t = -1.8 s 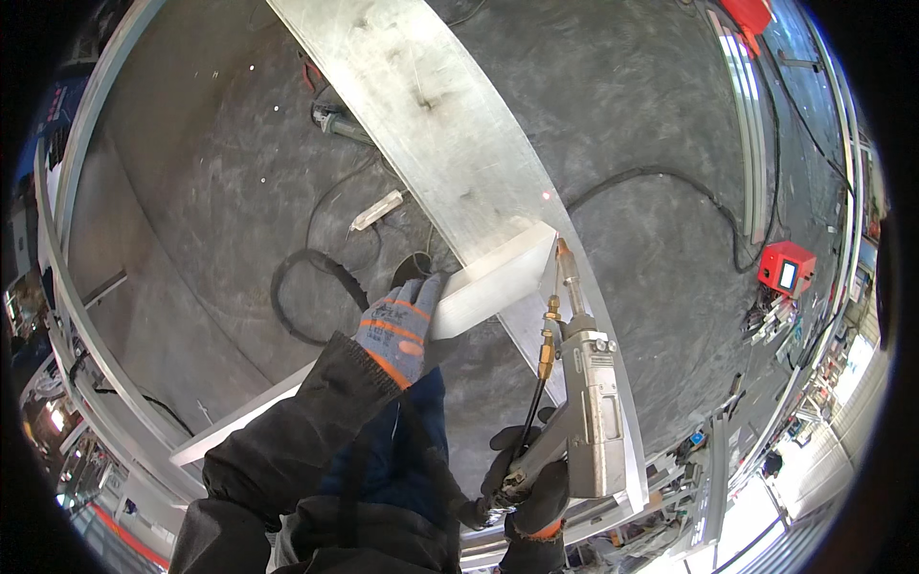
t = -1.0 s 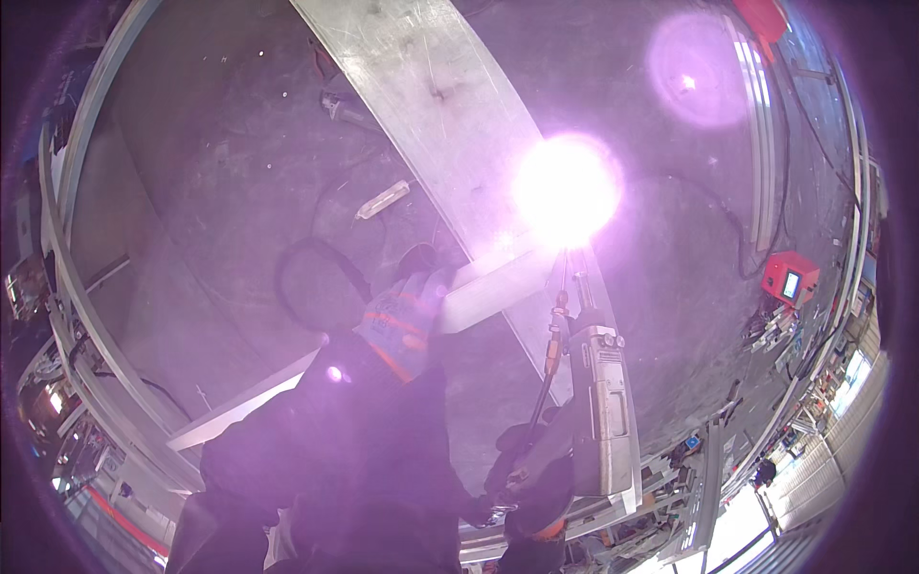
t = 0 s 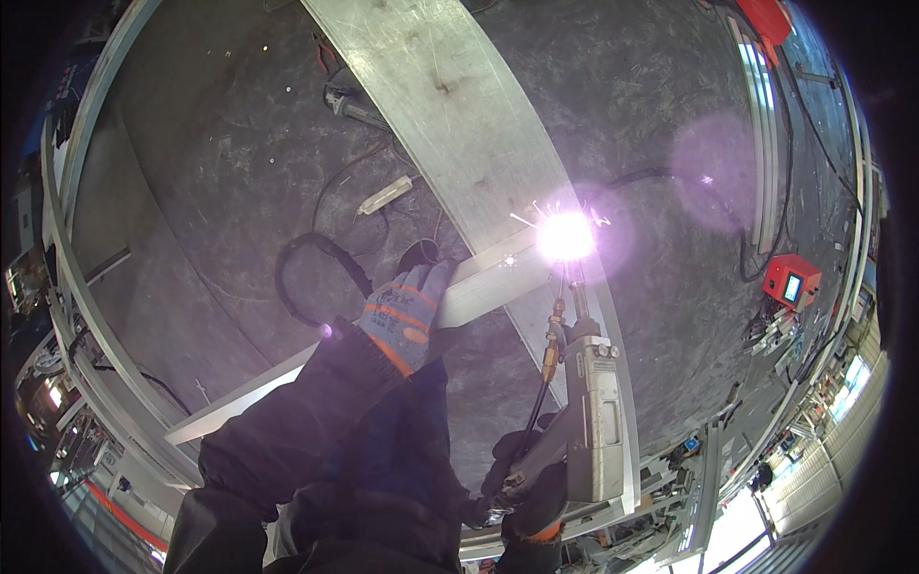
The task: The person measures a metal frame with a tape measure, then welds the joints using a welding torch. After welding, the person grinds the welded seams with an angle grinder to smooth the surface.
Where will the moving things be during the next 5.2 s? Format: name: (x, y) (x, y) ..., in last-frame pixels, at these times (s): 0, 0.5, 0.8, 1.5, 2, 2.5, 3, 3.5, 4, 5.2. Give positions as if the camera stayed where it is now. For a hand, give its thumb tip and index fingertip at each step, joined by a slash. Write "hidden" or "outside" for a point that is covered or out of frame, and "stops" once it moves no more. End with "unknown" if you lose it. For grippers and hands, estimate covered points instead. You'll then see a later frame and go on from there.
handheld welding torch: (593, 382) (586, 391) (581, 397) (576, 414) (605, 380) (604, 375) (605, 373) (601, 378) (594, 387) (572, 407)
right hand: (560, 462)/(542, 425) (551, 468)/(512, 446) (553, 471)/(505, 455) (540, 479)/(502, 465) (570, 460)/(552, 414) (574, 454)/(550, 412) (571, 451)/(546, 412) (566, 459)/(543, 418) (564, 469)/(527, 433) (536, 474)/(492, 473)

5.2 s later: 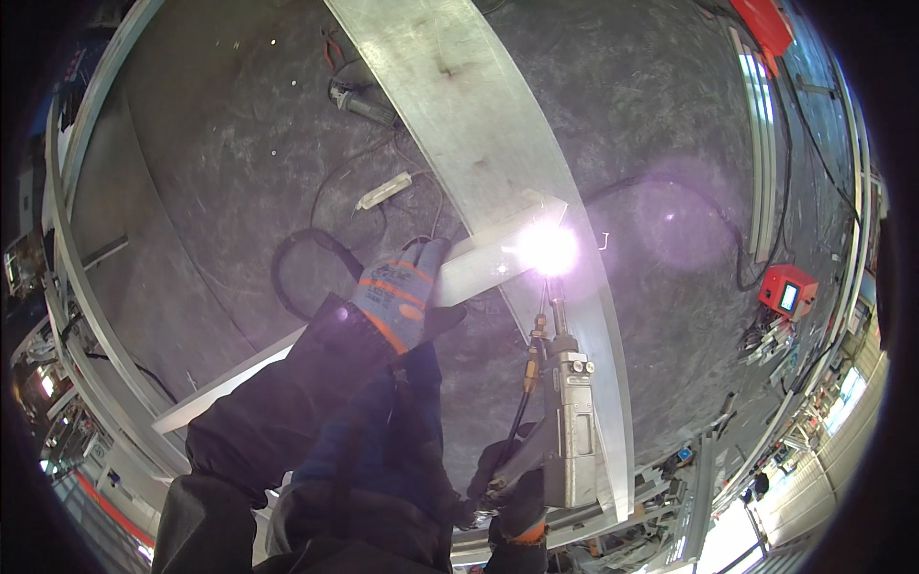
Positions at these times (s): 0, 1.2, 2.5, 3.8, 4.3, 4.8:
handheld welding torch: (572, 395) (634, 480) stops
blue tape measure: hidden hidden (581, 522) (470, 558) (439, 556) (445, 441)
left hand: (457, 309)/(446, 255) (460, 240)/(465, 191) (525, 507)/(527, 498) (468, 560)/(468, 554) (414, 544)/(419, 535) (313, 453)/(310, 452)
right hand: (533, 467)/(486, 467) (511, 455)/(523, 449) (402, 518)/(402, 514) (467, 560)/(474, 557) (450, 530)/(449, 525) (438, 441)/(441, 440)

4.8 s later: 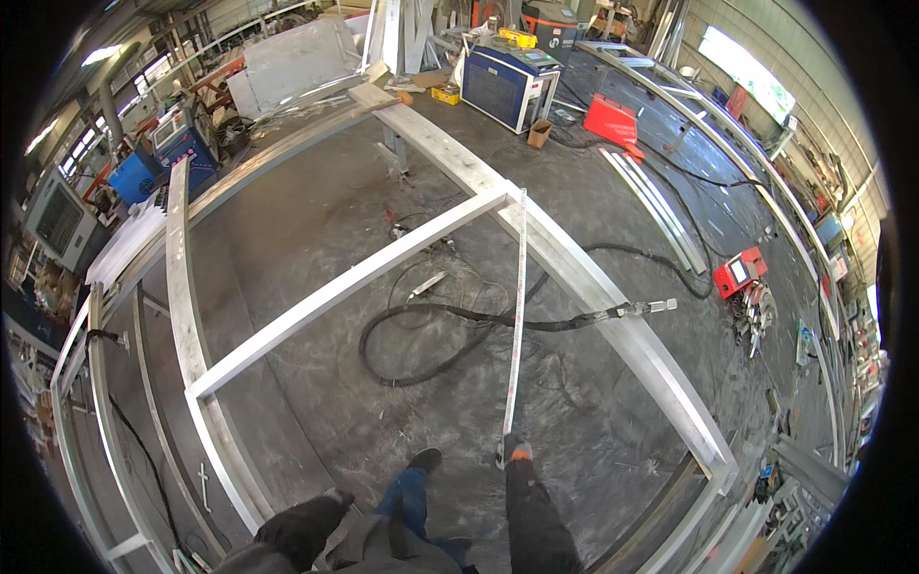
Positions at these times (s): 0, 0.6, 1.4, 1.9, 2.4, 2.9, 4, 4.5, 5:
blue tape measure: (504, 453) (503, 429) outside outside outside outside outside (528, 528) (552, 520)
left hand: (355, 496)/(349, 503) (348, 495)/(349, 499) (458, 498)/(452, 503) (451, 486)/(444, 491) (448, 485)/(440, 489) (445, 482)/(438, 486) (512, 457)/(512, 458) (511, 471)/(506, 471) (469, 404)/(467, 409)
right hand: (497, 444)/(500, 449) (503, 417)/(502, 420) outside outside outside outside outside/(479, 573) (543, 520)/(541, 517) (560, 513)/(554, 511)

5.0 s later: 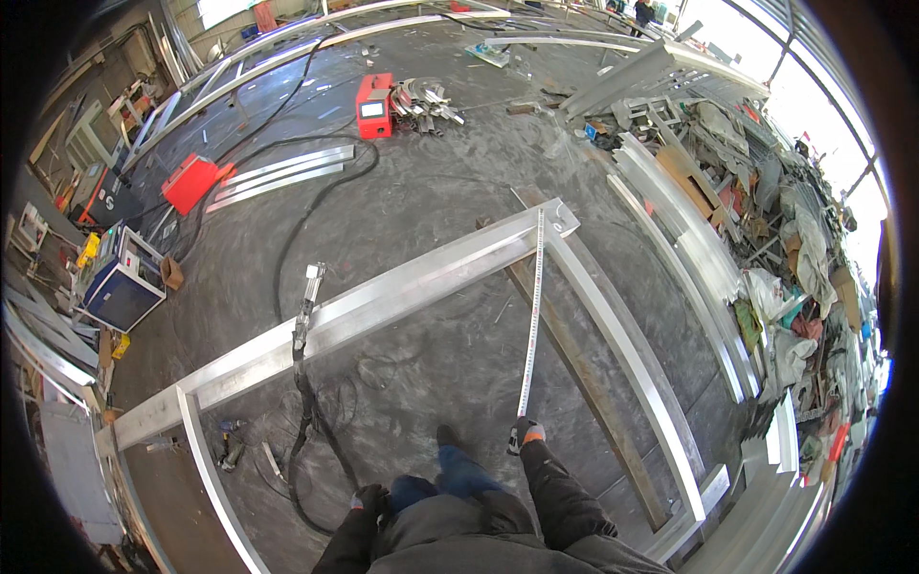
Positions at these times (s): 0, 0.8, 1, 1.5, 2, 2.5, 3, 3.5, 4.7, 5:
blue tape measure: (518, 435) outside outside outside outside outside outside (498, 539) (563, 218) (564, 222)
left hand: (374, 484)/(379, 485) (393, 490)/(390, 493) (414, 527)/(408, 529) (406, 544)/(396, 541) (397, 544)/(393, 541) (394, 553)/(391, 553) outside (437, 502)/(439, 496) (552, 567)/(547, 570) (584, 550)/(577, 552)
right hand: (517, 419)/(513, 424) outside outside outside outside outside outside (505, 513)/(501, 515) (551, 231)/(552, 219) (548, 282)/(547, 269)

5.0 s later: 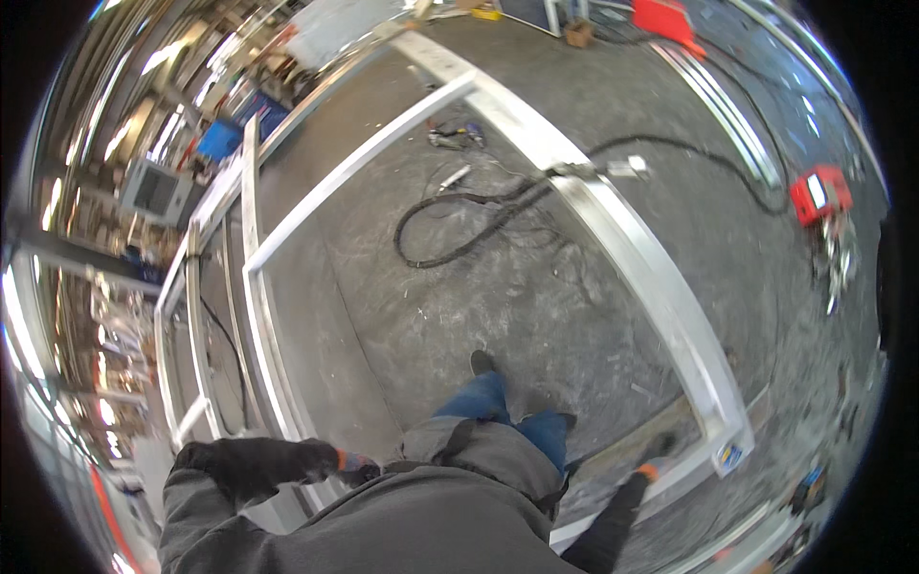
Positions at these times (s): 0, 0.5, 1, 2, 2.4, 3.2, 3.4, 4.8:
blue electric drill: (472, 135) (472, 135) (472, 135) (472, 135) (449, 114) (485, 155) stops
left hand: (368, 466)/(368, 460) (232, 250)/(210, 188) (340, 125)/(342, 106) (359, 182)/(357, 181) (373, 180)/(372, 168) (357, 180)/(357, 177) (358, 178)/(358, 177) (374, 220)/(381, 226)
right hand: (666, 442)/(681, 439) (521, 264)/(524, 258) (467, 181)/(467, 185) (508, 189)/(506, 193) (483, 196)/(478, 201) (496, 137)/(498, 141) (460, 184)/(463, 186) (390, 289)/(386, 290)

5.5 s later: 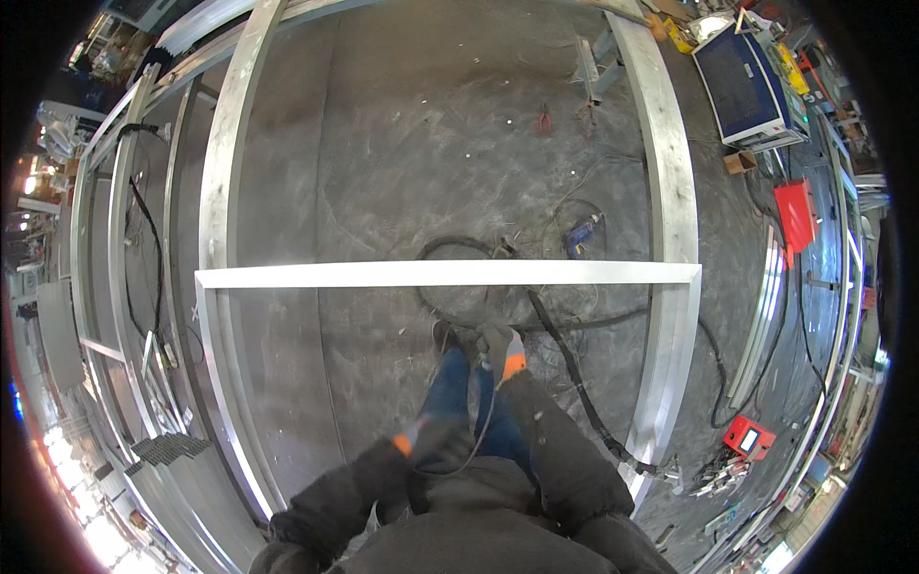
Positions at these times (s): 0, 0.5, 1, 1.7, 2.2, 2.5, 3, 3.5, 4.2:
green angle grinder: (507, 254) (456, 320) (530, 372) (676, 378) (687, 348) (694, 318) stops
left hand: (453, 412)/(470, 419) (471, 315)/(483, 324) (489, 484)/(508, 472) (631, 414)/(631, 408) (639, 403)/(638, 395) (696, 343)/(689, 335) (708, 333)/(699, 329) stops
right hand: (491, 321)/(483, 333) (480, 468)/(458, 461) (545, 355)/(510, 354) (677, 386)/(664, 374) (681, 350)/(680, 350) (681, 337)/(690, 325) stops

